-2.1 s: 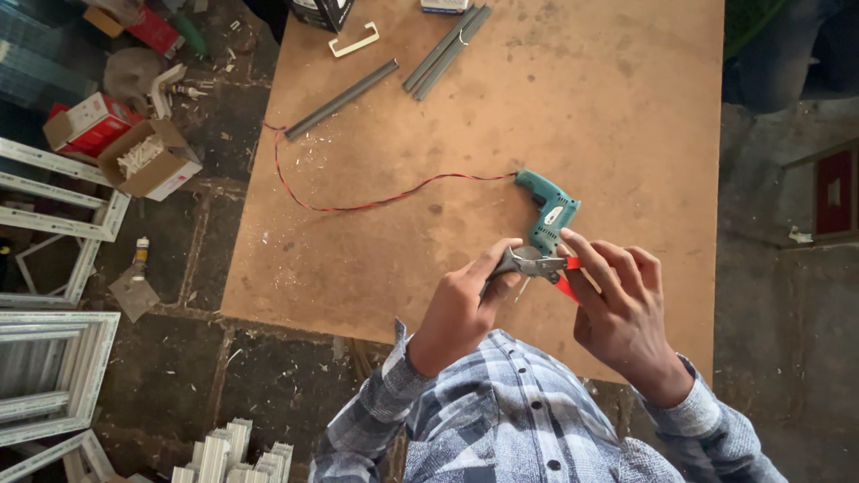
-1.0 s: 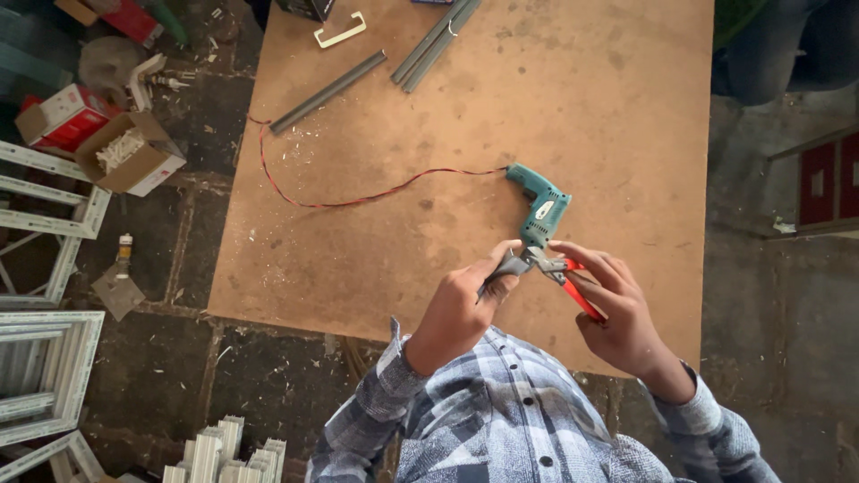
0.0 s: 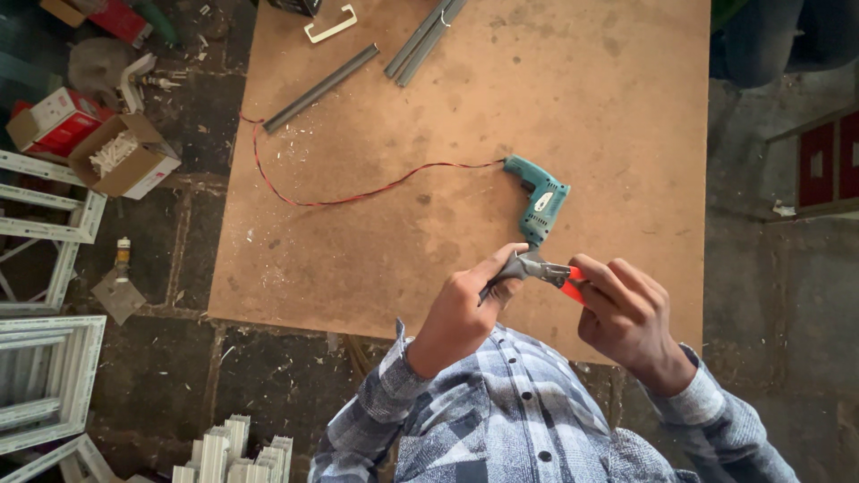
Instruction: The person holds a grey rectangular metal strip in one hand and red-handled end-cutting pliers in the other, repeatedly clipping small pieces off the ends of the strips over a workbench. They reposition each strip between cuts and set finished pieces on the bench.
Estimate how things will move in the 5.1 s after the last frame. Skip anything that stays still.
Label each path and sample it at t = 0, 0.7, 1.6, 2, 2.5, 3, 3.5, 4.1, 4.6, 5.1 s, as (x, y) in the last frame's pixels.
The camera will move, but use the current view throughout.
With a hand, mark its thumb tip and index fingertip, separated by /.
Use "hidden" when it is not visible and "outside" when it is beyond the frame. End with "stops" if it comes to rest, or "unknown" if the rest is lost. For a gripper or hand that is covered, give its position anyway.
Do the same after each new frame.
red-handled cutting pliers: (561, 276) (569, 272) (560, 276) (559, 266) (565, 269) (568, 281) (566, 280) (570, 286) (571, 288) (599, 269)
grey metal channel strip: (501, 275) (489, 262) (457, 206) (456, 231) (460, 239) (465, 250) (477, 251) (466, 255) (485, 262) (485, 248)
left hand: (516, 283)/(523, 242) (513, 270)/(513, 228) (523, 225)/(509, 214) (527, 245)/(523, 225) (540, 256)/(531, 228) (542, 263)/(535, 241) (546, 265)/(539, 239) (542, 268)/(538, 243) (546, 282)/(549, 253) (544, 253)/(538, 235)
right hand: (591, 292)/(579, 286) (572, 332)/(538, 303) (574, 319)/(534, 253) (583, 296)/(557, 254) (587, 289)/(569, 253) (599, 303)/(583, 282) (595, 319)/(557, 282) (597, 310)/(577, 280) (599, 311)/(576, 299) (605, 335)/(559, 285)

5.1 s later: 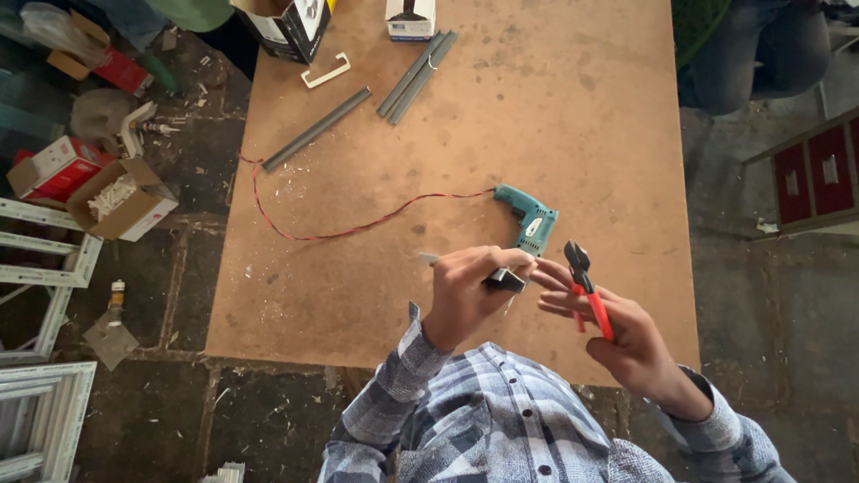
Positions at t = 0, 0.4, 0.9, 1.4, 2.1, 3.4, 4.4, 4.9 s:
red-handled cutting pliers: (585, 287) (566, 298) (561, 283) (564, 277) (564, 283) (559, 319) (577, 301) (589, 284)
grey metal channel strip: (476, 271) (473, 243) (476, 236) (477, 240) (489, 257) (485, 248) (482, 264) (486, 284)
left hand: (532, 273)/(525, 256) (527, 273)/(530, 237) (528, 272)/(536, 237) (526, 272)/(534, 233) (517, 275)/(535, 237) (527, 288)/(544, 260) (533, 288)/(533, 249) (534, 284)/(525, 239)
right hand: (597, 351)/(548, 304) (581, 341)/(544, 278) (575, 316)/(557, 266) (578, 296)/(572, 254) (585, 318)/(566, 277) (591, 355)/(566, 332) (603, 323)/(590, 305) (608, 301)/(607, 290)

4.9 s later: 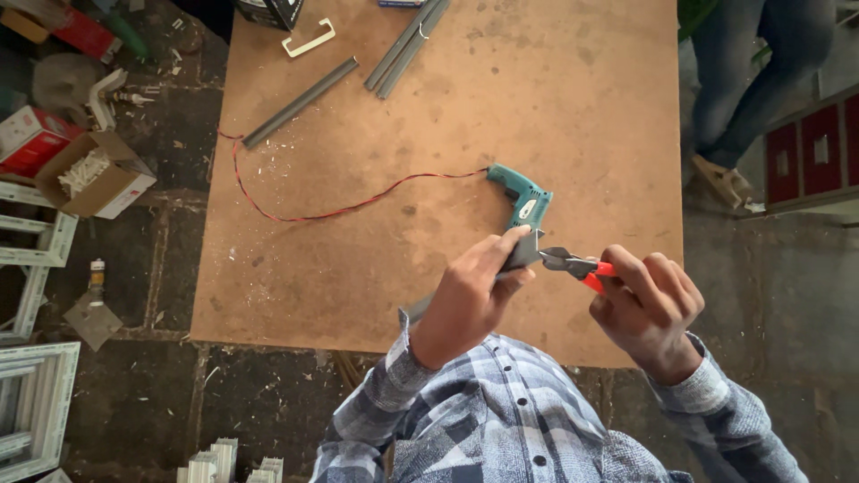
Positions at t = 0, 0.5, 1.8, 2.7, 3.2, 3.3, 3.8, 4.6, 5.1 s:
red-handled cutting pliers: (588, 271) (583, 247) (578, 288) (555, 369) (560, 301) (559, 300) (552, 286) (552, 298) (553, 300)
grey metal channel strip: (483, 272) (499, 264) (485, 283) (486, 291) (456, 272) (451, 274) (444, 279) (453, 297) (494, 293)
left hand: (534, 272)/(526, 226) (536, 258)/(534, 231) (529, 286)/(520, 250) (517, 298)/(497, 268) (507, 272)/(511, 245) (506, 273)/(508, 244) (504, 285)/(518, 253) (506, 293)/(514, 265) (520, 287)/(512, 262)
right hand: (607, 288)/(607, 277) (592, 253)/(595, 246) (591, 326)/(572, 306) (564, 393)/(560, 395) (564, 347)/(530, 285) (566, 336)/(536, 280) (573, 323)/(553, 285) (574, 322)/(552, 296) (560, 318)/(543, 294)

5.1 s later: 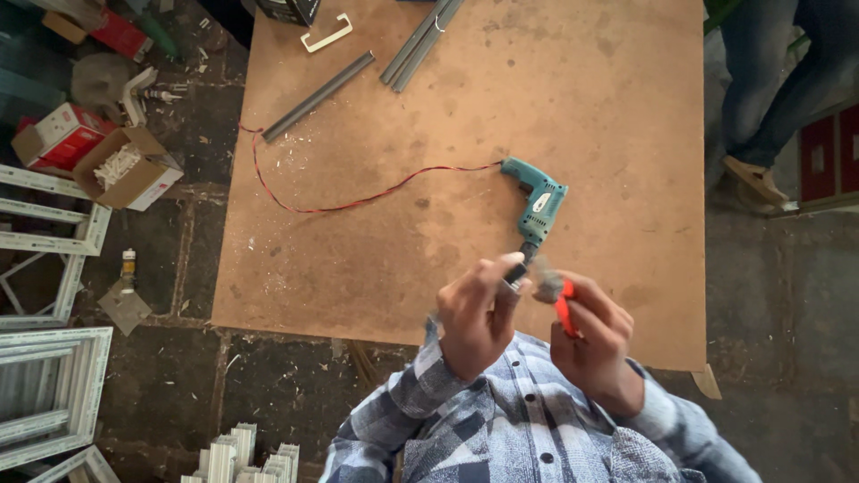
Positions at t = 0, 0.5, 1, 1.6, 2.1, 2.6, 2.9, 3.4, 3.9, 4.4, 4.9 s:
red-handled cutting pliers: (560, 295) (596, 274) (542, 288) (546, 296) (533, 302) (524, 308) (533, 310) (528, 313) (519, 311) (525, 291) (528, 281)
grey metal channel strip: (497, 286) (476, 274) (495, 295) (485, 265) (469, 264) (481, 284) (491, 298) (491, 319) (472, 299) (462, 280) (448, 284)
left hand: (524, 281)/(515, 255) (501, 269)/(487, 248) (526, 293)/(522, 275) (523, 260)/(526, 247) (505, 259)/(507, 256) (519, 284)/(519, 277) (521, 301)/(516, 292) (524, 328)/(519, 318) (507, 304)/(502, 306) (494, 285)/(499, 250) (427, 287)/(446, 248)
right hand: (567, 314)/(549, 289) (582, 323)/(560, 293) (551, 346)/(527, 317) (557, 354)/(534, 341) (542, 348)/(515, 334) (523, 334)/(515, 332) (524, 333)/(512, 331) (510, 331)/(502, 317) (522, 349)/(504, 339) (527, 348)/(504, 336) (526, 335)/(500, 318)

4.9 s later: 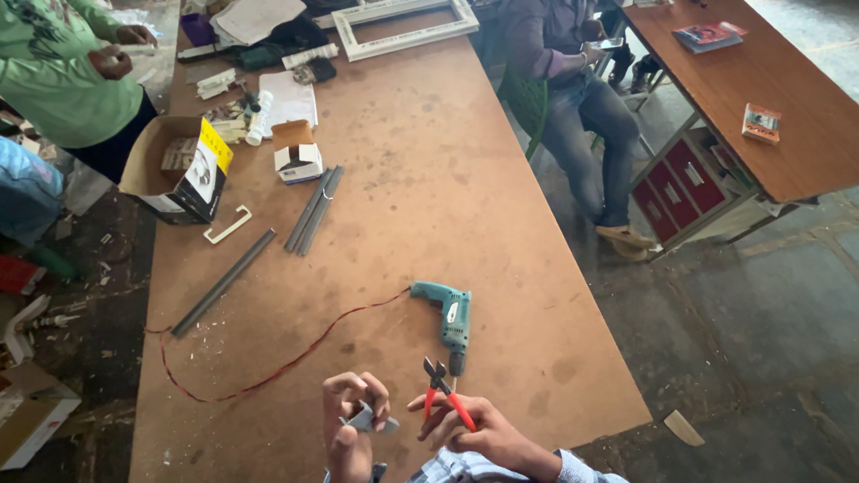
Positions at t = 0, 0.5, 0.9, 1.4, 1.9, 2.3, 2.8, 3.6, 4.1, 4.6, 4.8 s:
grey metal channel strip: (369, 420) (359, 415) (370, 410) (371, 409) (378, 412) (379, 409) (381, 396) (394, 383) (399, 382) (396, 377) (283, 359)
left hand: (347, 431)/(361, 386) (307, 421)/(353, 377) (326, 420)/(362, 375) (345, 415)/(372, 368) (358, 411)/(382, 367) (368, 409)/(385, 368) (377, 408)/(394, 368) (383, 389)/(403, 361) (393, 385)/(407, 363) (394, 387)/(400, 364) (267, 359)/(275, 332)
right hand: (458, 444)/(429, 436) (454, 444)/(436, 448) (449, 438)/(434, 444) (453, 441)/(435, 442) (454, 443)/(429, 438) (453, 443)/(418, 422) (448, 442)/(418, 415) (450, 433)/(420, 409) stops

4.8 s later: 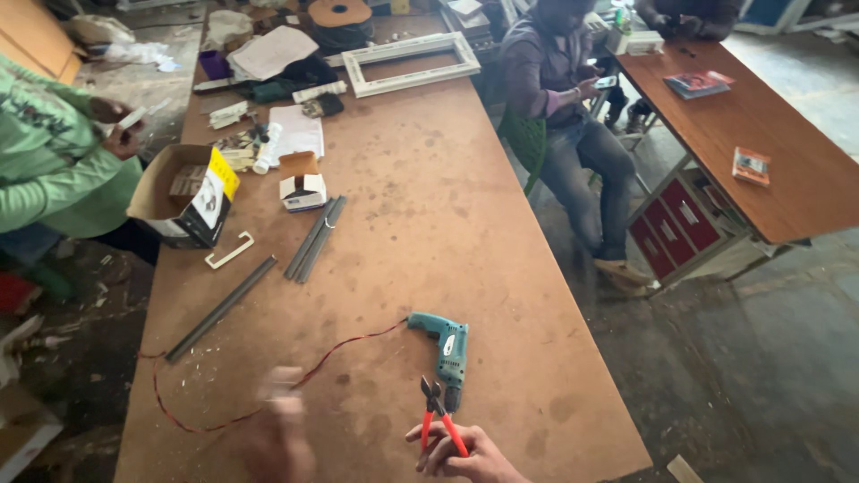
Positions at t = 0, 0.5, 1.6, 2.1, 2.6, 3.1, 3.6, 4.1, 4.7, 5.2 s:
red-handled cutting pliers: (438, 411) (431, 403) (488, 389) (482, 395) (470, 401) (472, 398) (473, 400) (473, 402) (469, 411) (461, 421)
grey metal channel strip: (278, 389) hidden (410, 419) (412, 422) (429, 380) (429, 391) (429, 407) (430, 406) (434, 397) (421, 396)
left hand: (262, 389)/(272, 361) (193, 396)/(191, 380) (438, 402)/(439, 348) (446, 400)/(446, 348) (431, 381)/(433, 343) (433, 395)/(434, 357) (439, 408)/(438, 360) (439, 410)/(438, 362) (434, 407)/(443, 366) (421, 399)/(422, 367)
right hand: (445, 471)/(414, 441) (450, 454)/(423, 441) (513, 402)/(497, 358) (507, 402)/(479, 373) (491, 447)/(456, 388) (500, 422)/(468, 379) (508, 419)/(469, 385) (505, 424)/(466, 385) (504, 422)/(463, 387) (485, 473)/(446, 417)

